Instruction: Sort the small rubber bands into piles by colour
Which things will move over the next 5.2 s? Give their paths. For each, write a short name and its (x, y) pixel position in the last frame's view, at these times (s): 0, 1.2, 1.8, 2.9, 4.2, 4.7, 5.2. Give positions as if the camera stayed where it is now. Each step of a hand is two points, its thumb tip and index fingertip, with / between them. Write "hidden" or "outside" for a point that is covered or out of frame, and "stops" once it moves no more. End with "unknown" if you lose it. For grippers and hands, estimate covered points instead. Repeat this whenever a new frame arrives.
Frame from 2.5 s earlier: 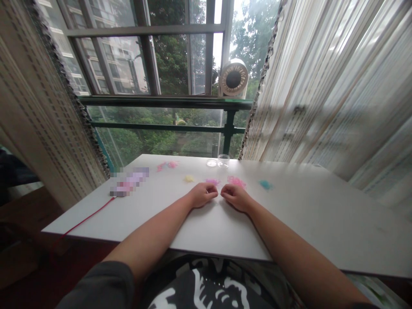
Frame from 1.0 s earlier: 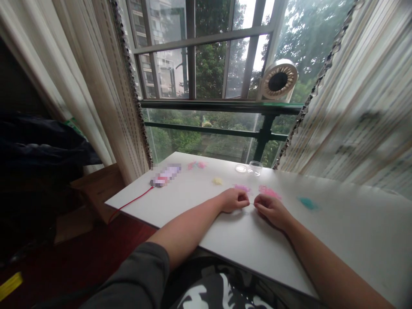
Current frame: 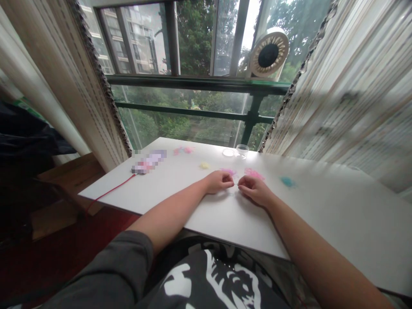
right hand: (238, 188)/(240, 188) (245, 183)/(246, 185) (295, 179)/(291, 179) (240, 185)/(239, 188) (235, 187)/(233, 191) stops

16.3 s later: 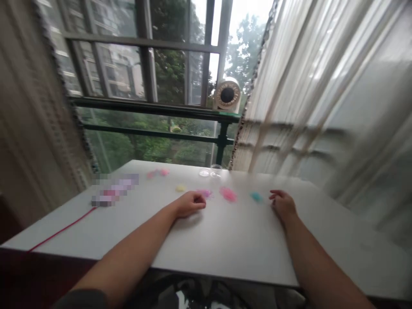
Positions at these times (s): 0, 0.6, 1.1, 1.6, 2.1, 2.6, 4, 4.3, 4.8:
bunch of mostly pink rubber bands: (164, 173) (164, 173) (163, 174) (162, 177) (151, 193) (149, 198) (150, 195) (155, 196) (173, 202)
left hand: (206, 207)/(204, 207) (153, 193)/(152, 183) (160, 180)/(163, 173) (164, 180)/(164, 178) (149, 196)/(153, 196) (144, 195)/(154, 185) (152, 191)/(153, 191) (159, 199)/(157, 196) (185, 206)/(182, 208)

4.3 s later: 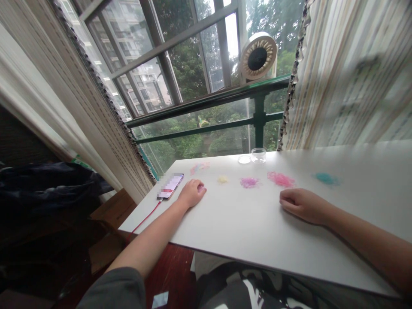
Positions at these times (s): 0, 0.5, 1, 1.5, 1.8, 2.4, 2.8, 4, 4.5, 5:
bunch of mostly pink rubber bands: (202, 188) (217, 192) (239, 198) (268, 205) hidden hidden hidden (271, 209) stops
left hand: (205, 190)/(204, 188) (233, 196)/(229, 198) (281, 207)/(272, 204) (197, 202)/(194, 190) (197, 197)/(198, 196) (217, 199)/(219, 197) (220, 201)/(222, 204) (257, 198)/(259, 198) (257, 200)/(258, 199) (261, 202)/(255, 199)
right hand: (280, 203)/(292, 209) (281, 203)/(292, 209) (282, 201)/(289, 207) (271, 213)/(270, 200) (253, 207)/(257, 206) (268, 201)/(269, 204) (268, 202)/(268, 206) (274, 195)/(268, 199) (269, 201)/(265, 202) (260, 203)/(260, 201)

